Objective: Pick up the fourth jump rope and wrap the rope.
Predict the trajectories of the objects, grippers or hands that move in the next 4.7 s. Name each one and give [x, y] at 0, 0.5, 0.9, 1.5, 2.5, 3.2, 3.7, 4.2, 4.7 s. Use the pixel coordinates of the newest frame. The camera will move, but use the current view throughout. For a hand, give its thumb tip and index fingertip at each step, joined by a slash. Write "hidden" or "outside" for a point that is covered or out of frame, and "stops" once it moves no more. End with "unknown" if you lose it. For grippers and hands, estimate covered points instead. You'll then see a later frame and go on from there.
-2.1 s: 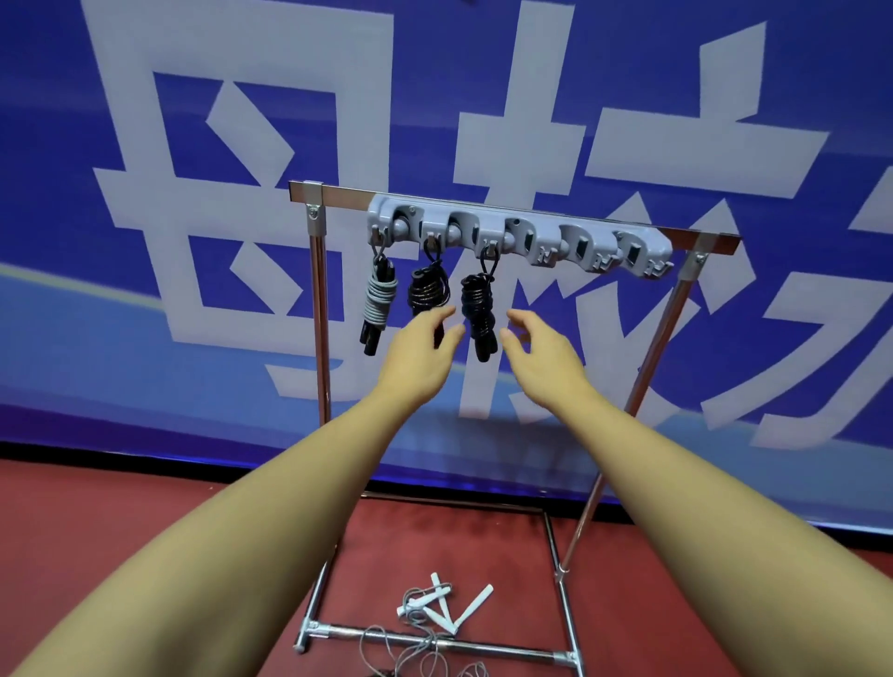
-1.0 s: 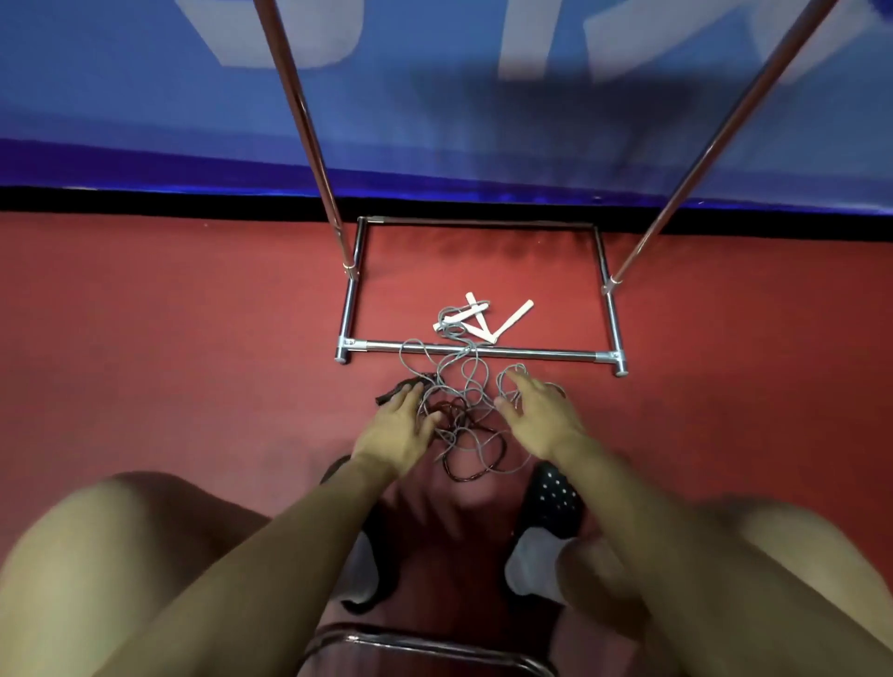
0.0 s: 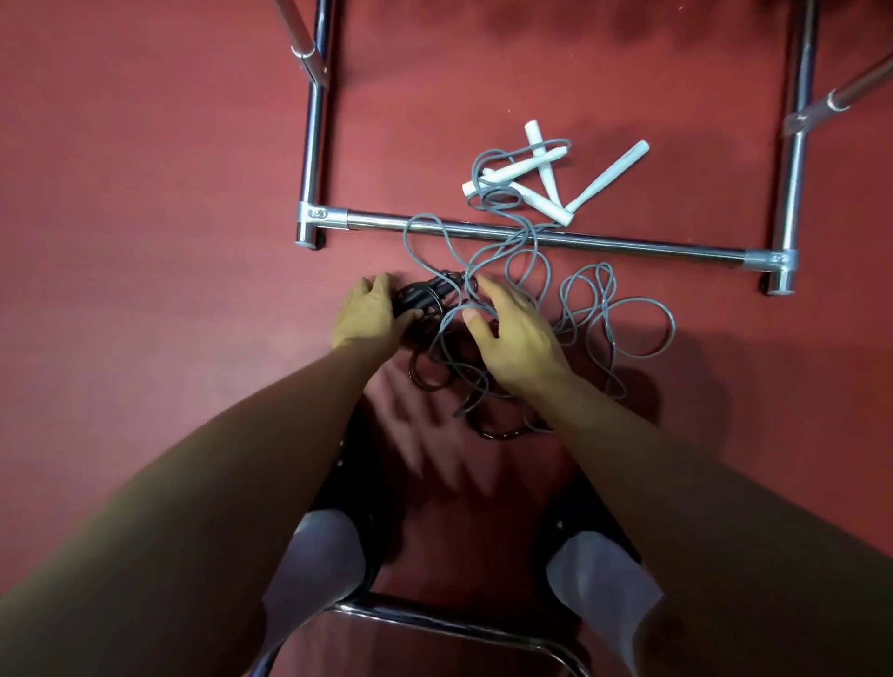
black jump rope: [420, 296] [407, 320] [376, 273] hidden hidden hidden hidden hidden hidden
left hand: [418, 317]/[394, 290] [389, 343]/[375, 331] [358, 306]/[328, 302] unknown
right hand: [470, 311]/[483, 280] [472, 312]/[482, 281] [434, 264]/[432, 291] unknown

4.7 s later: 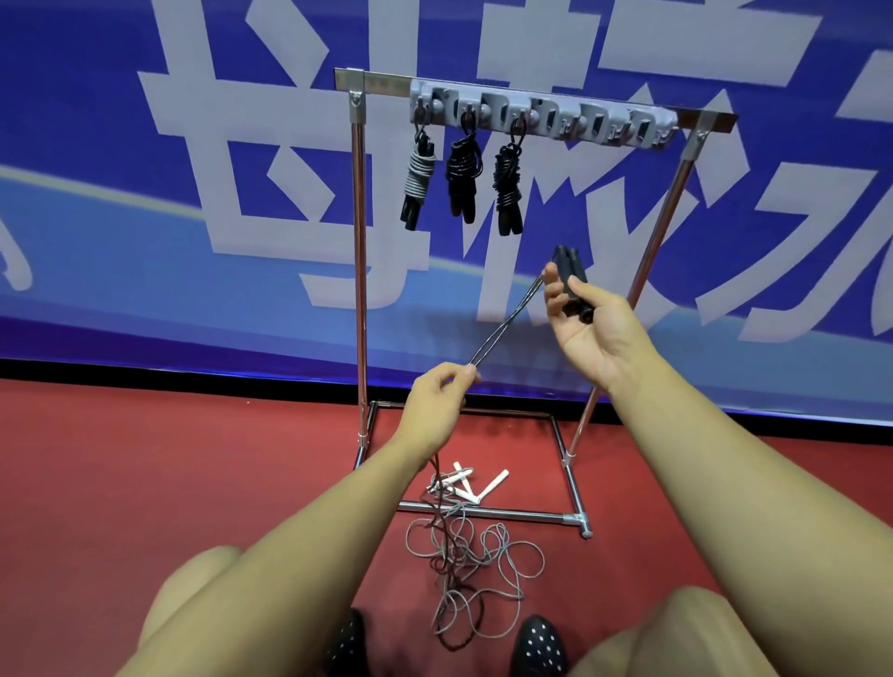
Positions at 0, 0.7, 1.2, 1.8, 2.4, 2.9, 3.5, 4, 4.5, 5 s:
black jump rope: [572, 283] [563, 303] [568, 326] [478, 487] [495, 425] [477, 453] [471, 397] [470, 382] [474, 381] [479, 384]
left hand: [471, 368]/[477, 383] [440, 370]/[458, 388] [483, 400]/[487, 428] [480, 437]/[461, 445] [450, 407]/[483, 432] [479, 471]/[488, 490] [472, 407]/[460, 454] [473, 386]/[463, 421] [466, 403]/[466, 425] [464, 417]/[457, 433]
right hand: [561, 283]/[542, 272] [551, 307]/[532, 297] [553, 333]/[541, 322] [480, 515]/[500, 501] [503, 446]/[502, 424] [485, 462]/[485, 446] [479, 407]/[476, 408] [472, 392]/[471, 386] [479, 391]/[476, 381] [482, 398]/[485, 382]

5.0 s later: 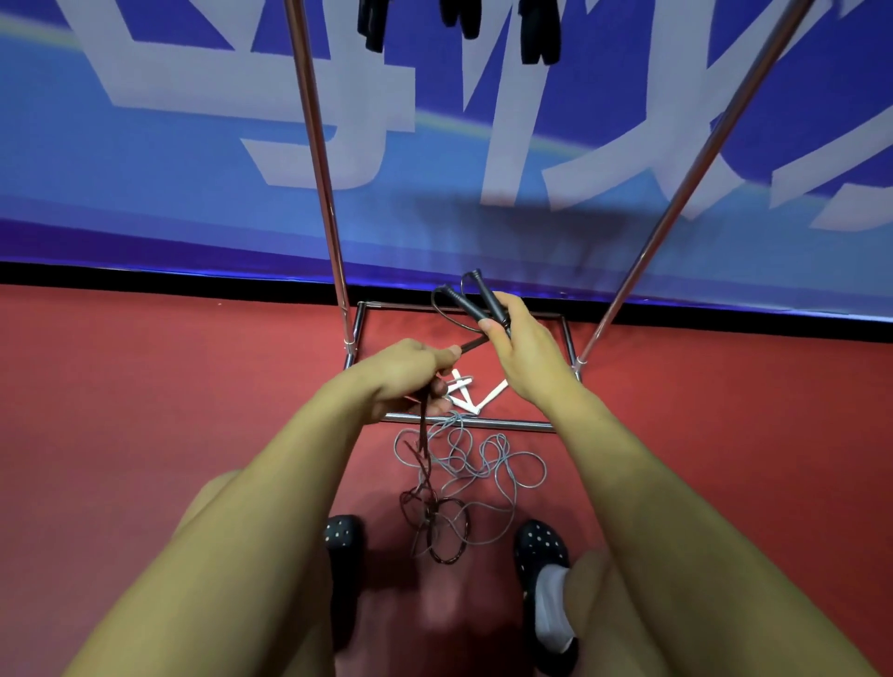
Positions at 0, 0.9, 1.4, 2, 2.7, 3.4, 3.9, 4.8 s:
black jump rope: [481, 303] [481, 369] [445, 409] [498, 309] [486, 330] [474, 337] [484, 358] [504, 347]
left hand: [460, 349]/[450, 373] [466, 363]/[462, 365] [464, 367]/[443, 374] [477, 339]/[481, 354] [477, 362]/[483, 385] [460, 356]/[475, 387] [497, 345]/[476, 412] [502, 341]/[478, 398]
right hand: [484, 321]/[489, 298] [471, 374]/[459, 361] [445, 417]/[436, 346] [521, 310]/[497, 326] [496, 330]/[492, 337] [500, 351]/[475, 340] [482, 395]/[488, 356] [486, 382]/[488, 372]

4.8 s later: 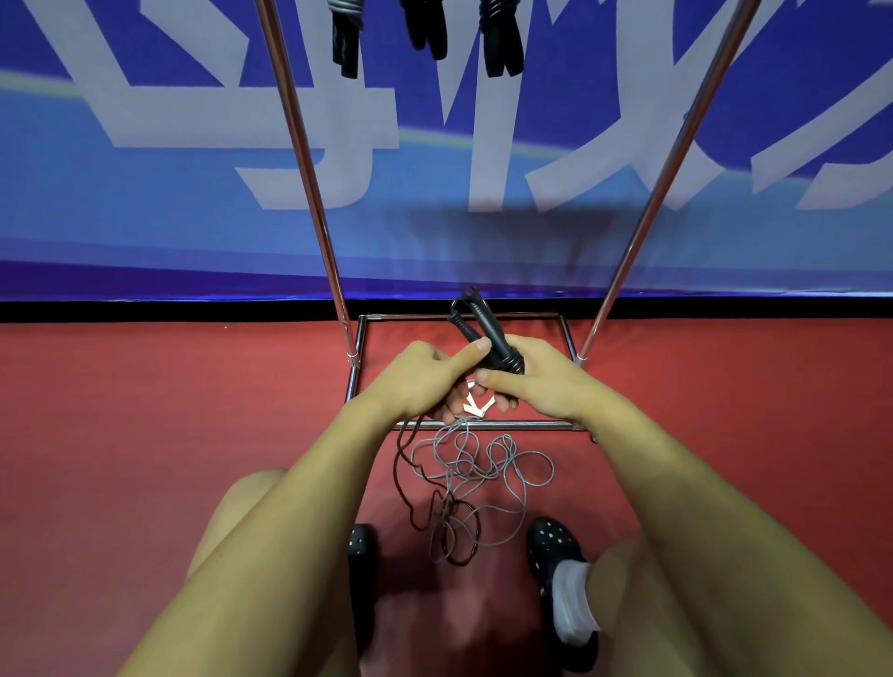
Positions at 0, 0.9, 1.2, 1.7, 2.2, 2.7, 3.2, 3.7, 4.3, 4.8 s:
black jump rope: [491, 343] [495, 336] [482, 330] [488, 344] [498, 345] [523, 337] [511, 337] [510, 333] [507, 341] [487, 344]
left hand: [488, 338]/[469, 393] [450, 355]/[461, 367] [467, 334]/[477, 368] [488, 329]/[481, 383] [487, 335]/[486, 405] [474, 345]/[476, 373] [465, 346]/[475, 362] [480, 328]/[487, 383] [463, 314]/[491, 367] [454, 314]/[484, 369]
right hand: [477, 379]/[478, 368] [498, 342]/[481, 345] [487, 351]/[481, 333] [474, 385]/[485, 355] [487, 377]/[486, 359] [522, 320]/[500, 336] [508, 351]/[495, 336] [495, 374]/[501, 355] [495, 325]/[474, 354] [489, 338]/[481, 346]

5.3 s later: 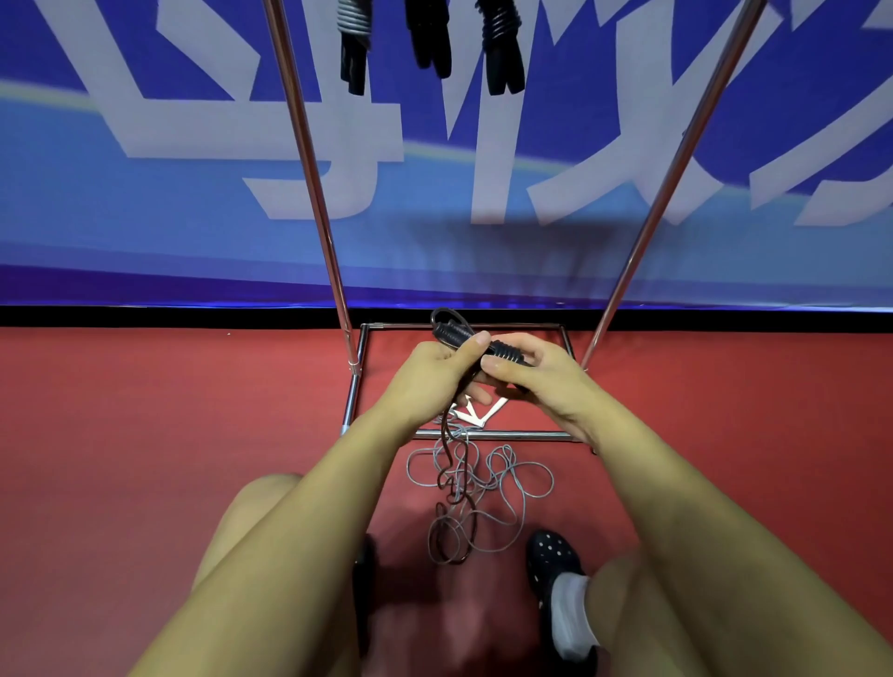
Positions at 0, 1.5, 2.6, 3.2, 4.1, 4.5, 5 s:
black jump rope: [486, 349] [483, 353] [494, 335] [483, 362] [496, 359] [496, 358] [492, 376]
left hand: [484, 334]/[497, 375] [479, 338]/[491, 381] [473, 360]/[487, 368] [476, 346]/[475, 392] [496, 340]/[483, 408] [491, 343]/[488, 396] [504, 357]/[506, 397]
right hand: [478, 365]/[481, 351] [495, 365]/[485, 350] [496, 358]/[497, 327] [470, 390]/[488, 351] [496, 338]/[478, 357] [499, 347]/[479, 350] [483, 395]/[487, 359]

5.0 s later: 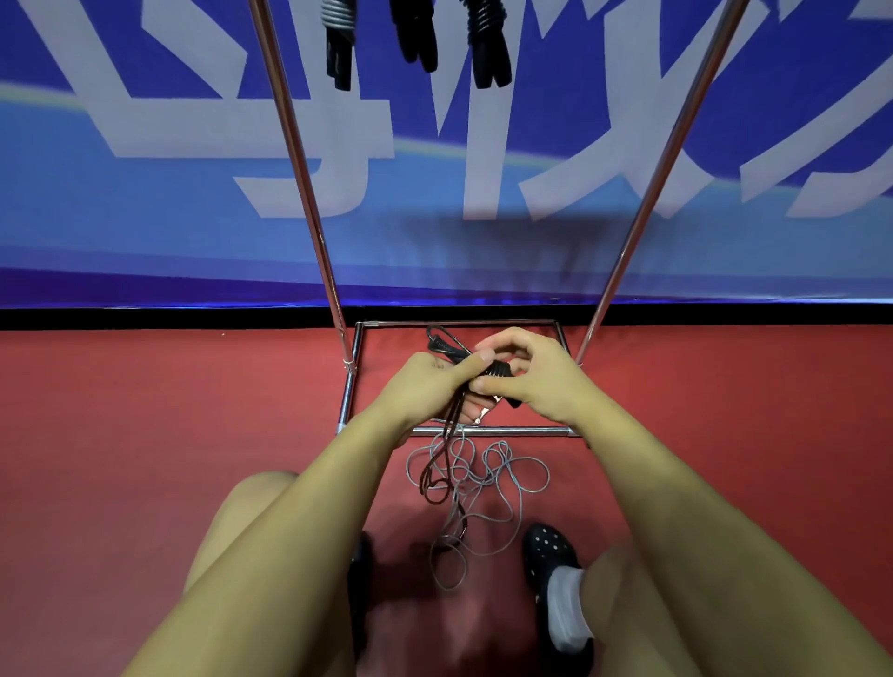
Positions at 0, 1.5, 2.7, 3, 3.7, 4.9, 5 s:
black jump rope: [483, 370] [495, 352] [520, 335] [521, 334] [497, 348] [493, 363] [501, 353]
left hand: [494, 351]/[496, 391] [469, 350]/[482, 372] [471, 339]/[472, 392] [473, 344]/[480, 369] [464, 335]/[480, 362] [483, 329]/[487, 384] [479, 329]/[483, 382]
right hand: [474, 389]/[478, 353] [492, 344]/[473, 340] [497, 340]/[490, 322] [501, 345]/[499, 339] [502, 337]/[482, 346] [463, 369]/[459, 368] [471, 362]/[468, 355]

